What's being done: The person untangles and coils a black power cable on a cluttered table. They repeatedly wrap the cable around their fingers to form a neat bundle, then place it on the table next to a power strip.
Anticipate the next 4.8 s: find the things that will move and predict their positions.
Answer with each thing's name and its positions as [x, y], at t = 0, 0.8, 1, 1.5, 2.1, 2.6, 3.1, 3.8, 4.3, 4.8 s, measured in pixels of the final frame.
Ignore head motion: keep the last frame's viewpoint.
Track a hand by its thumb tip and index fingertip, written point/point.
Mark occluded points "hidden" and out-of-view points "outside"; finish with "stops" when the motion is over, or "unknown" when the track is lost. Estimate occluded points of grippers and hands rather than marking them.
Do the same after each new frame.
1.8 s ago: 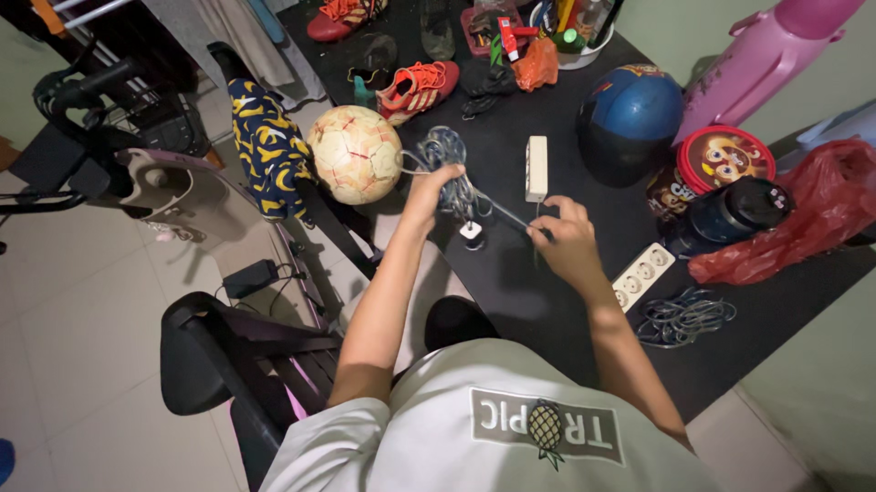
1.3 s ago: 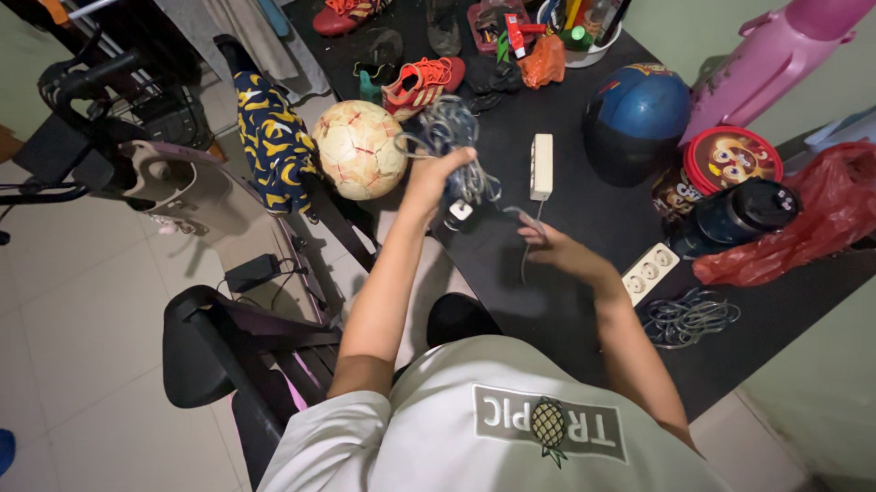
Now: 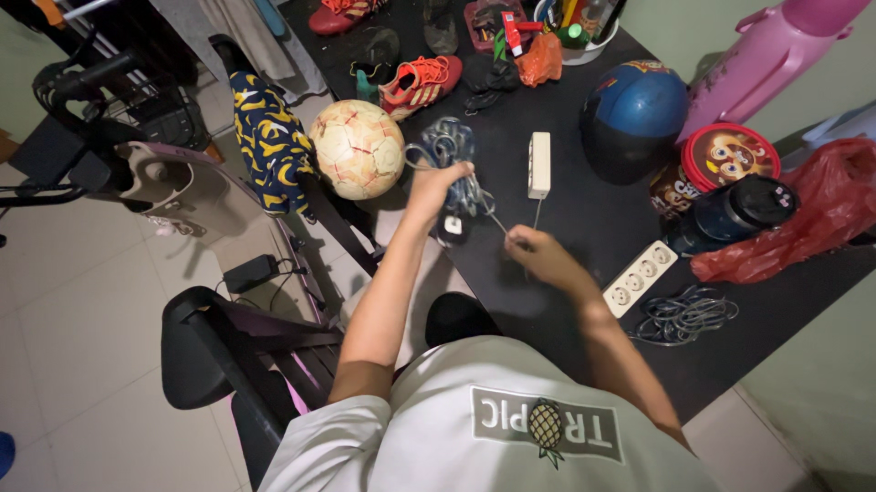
dark extension cable with white power strip: [454, 164] [509, 196] [508, 193] [509, 194] [500, 188] [491, 179] [457, 150] [477, 176] [500, 193] [492, 191]
left hand: [469, 168]/[465, 162] [525, 209]/[526, 191] [531, 210]/[525, 183] [529, 215]/[516, 178] [511, 196]/[511, 185] [509, 193]/[507, 182] [470, 155]/[462, 145] [489, 200]/[458, 154] [521, 209]/[505, 179] [514, 205]/[499, 181]
right hand: [505, 247]/[508, 246] [545, 174]/[533, 170] [550, 181]/[539, 158] [552, 190]/[544, 156] [522, 200]/[522, 195] [512, 216]/[508, 196] [513, 227]/[509, 224] [531, 190]/[525, 192] [536, 188]/[528, 164] [539, 187]/[514, 167]

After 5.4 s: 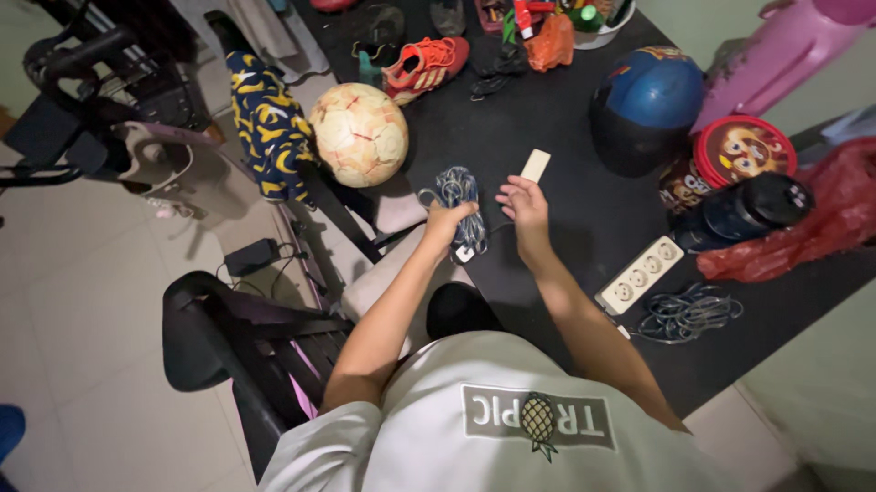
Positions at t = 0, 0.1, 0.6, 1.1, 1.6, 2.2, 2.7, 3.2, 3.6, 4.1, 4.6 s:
dark extension cable with white power strip: [460, 202] [449, 211] [433, 222] [468, 191] [499, 191] [498, 197] [511, 177] [541, 176] stops
left hand: [474, 206]/[469, 198] [463, 212]/[458, 204] [443, 216]/[440, 212] [481, 193]/[475, 183] [512, 194]/[507, 183] [509, 203]/[515, 194] [525, 191]/[518, 170] [541, 210]/[532, 159] [529, 168]/[522, 146] [521, 168]/[524, 153] [539, 205]/[536, 197]
right hand: [514, 191]/[509, 181] [499, 193]/[496, 185] [457, 202]/[455, 195] [481, 195]/[474, 190] [519, 198]/[515, 193] [551, 204]/[544, 208] [522, 208]/[548, 159] [523, 182]/[522, 171] [525, 184]/[529, 167] [527, 189]/[529, 171] [525, 188]/[542, 173]

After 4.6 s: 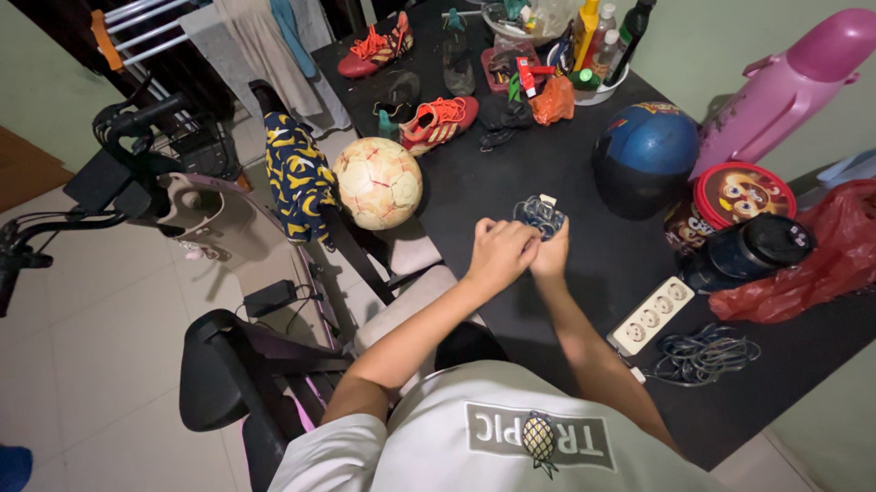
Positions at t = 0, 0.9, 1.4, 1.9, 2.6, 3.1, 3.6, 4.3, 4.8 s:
dark extension cable with white power strip: [538, 219] [535, 217] [536, 225] [529, 225] [532, 227] [557, 222] [566, 220] [553, 218] [550, 226]
left hand: [537, 242]/[534, 235] [540, 247]/[532, 242] [531, 251]/[530, 250] [504, 201]/[515, 206] [494, 190]/[508, 189] [509, 187]/[519, 192] [522, 200]/[524, 205] [508, 198]/[510, 208] [519, 192]/[514, 204]
right hand: [525, 228]/[541, 214] [523, 231]/[567, 202] [526, 232]/[549, 211] [519, 236]/[537, 204] [531, 242]/[541, 205] [553, 235]/[567, 200] [558, 230]/[577, 196] [544, 227]/[569, 192] [533, 234]/[558, 200]

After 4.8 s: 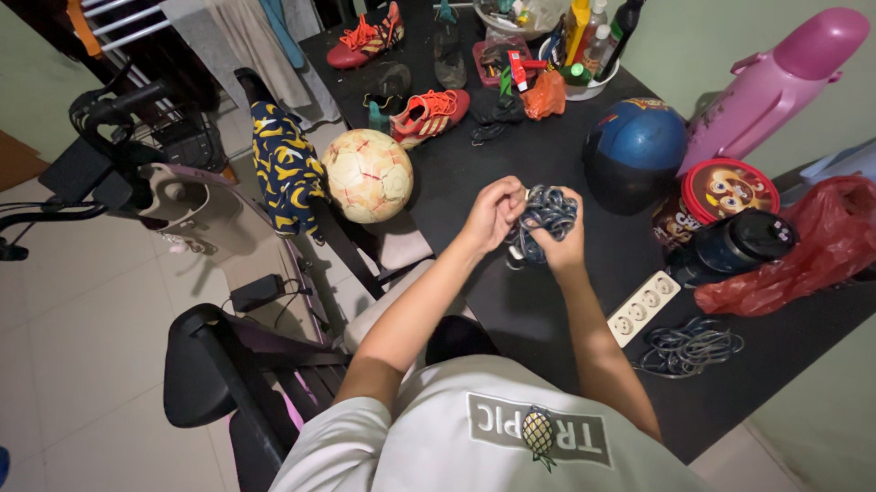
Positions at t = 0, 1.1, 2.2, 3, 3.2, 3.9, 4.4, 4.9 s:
dark extension cable with white power strip: [545, 217] [552, 215] [570, 174] [568, 189] [549, 190] [511, 216] [486, 221] [461, 173]
left hand: [514, 183]/[509, 196] [515, 187]/[515, 193] [529, 147]/[534, 155] [561, 210]/[559, 173] [551, 221]/[547, 187] [519, 213]/[522, 214] [493, 218]/[498, 225] [464, 165]/[472, 173]
right hand: [527, 226]/[553, 192] [540, 221]/[565, 190] [575, 169]/[564, 165] [559, 191]/[565, 173] [542, 204]/[568, 167] [527, 225]/[528, 222] [512, 230]/[509, 237] [471, 159]/[472, 157]

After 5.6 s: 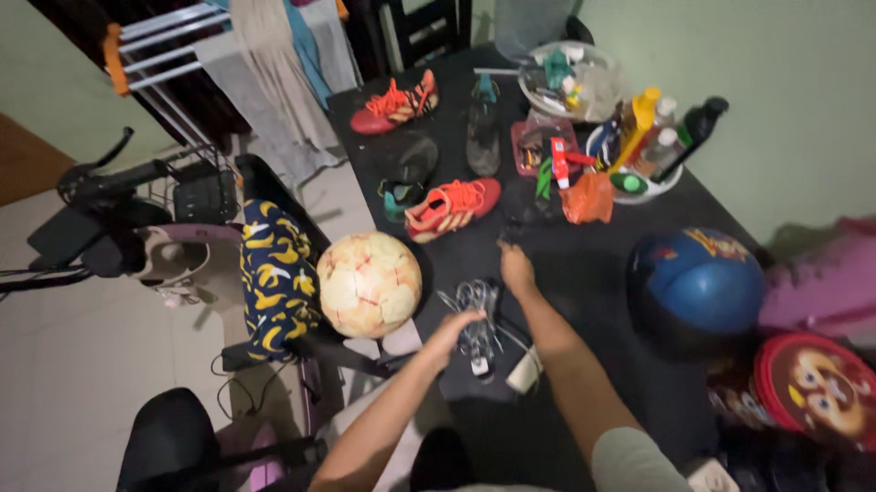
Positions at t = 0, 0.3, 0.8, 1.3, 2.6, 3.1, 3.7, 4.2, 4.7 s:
dark extension cable with white power strip: [476, 320] [485, 322] [482, 320] [479, 314] [513, 390] [509, 389] [514, 380] [556, 386] [560, 404]
left hand: [480, 315]/[488, 321] [489, 317]/[495, 325] [486, 314]/[493, 322] [482, 309]/[489, 317] [512, 403]/[529, 401] [504, 388]/[524, 392] [513, 386]/[523, 378] [543, 442]/[535, 375] [547, 438]/[543, 432]
right hand: [506, 254]/[502, 245] [504, 257]/[506, 254] [500, 255]/[500, 249] [513, 254]/[518, 256] [542, 389]/[539, 381] [543, 404]/[537, 393] [556, 413]/[562, 368] [534, 386]/[564, 361] [541, 396]/[590, 382]

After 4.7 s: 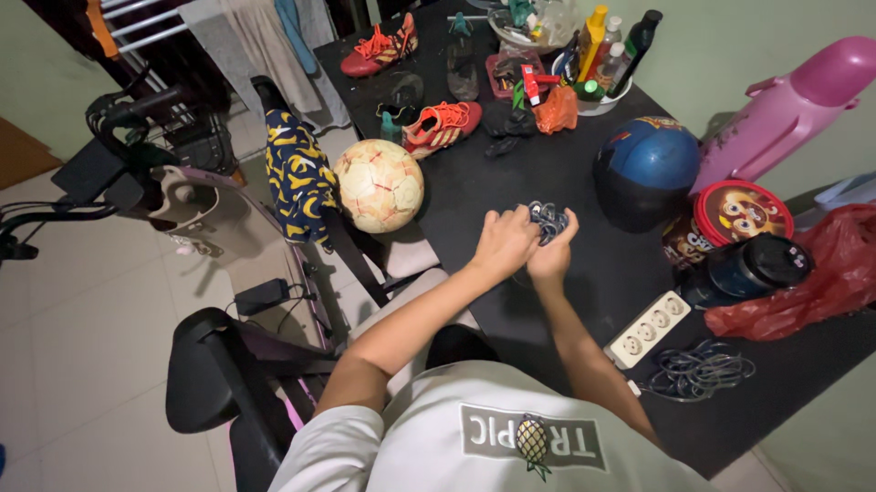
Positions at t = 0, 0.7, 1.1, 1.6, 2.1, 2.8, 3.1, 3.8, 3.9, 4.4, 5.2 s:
dark extension cable with white power strip: [545, 223] [545, 224] [535, 230] [532, 227] [547, 234] [577, 233] [558, 236] [596, 299] [606, 309] [592, 274] [545, 264]
left hand: [537, 240]/[533, 237] [538, 250]/[533, 248] [525, 235]/[524, 241] [502, 196]/[511, 207] [506, 195]/[525, 204] [550, 231]/[541, 219] [552, 248]/[542, 238] [590, 297]/[586, 286] [600, 306]/[594, 294] [591, 270]/[580, 274] [522, 226]/[508, 215]
right hand: [529, 228]/[568, 210] [525, 237]/[574, 214] [523, 237]/[561, 209] [527, 243]/[542, 206] [541, 253]/[555, 218] [576, 233]/[605, 209] [570, 245]/[596, 224] [601, 320]/[613, 311] [615, 333]/[627, 324] [632, 305]/[639, 301] [558, 249]/[566, 237]

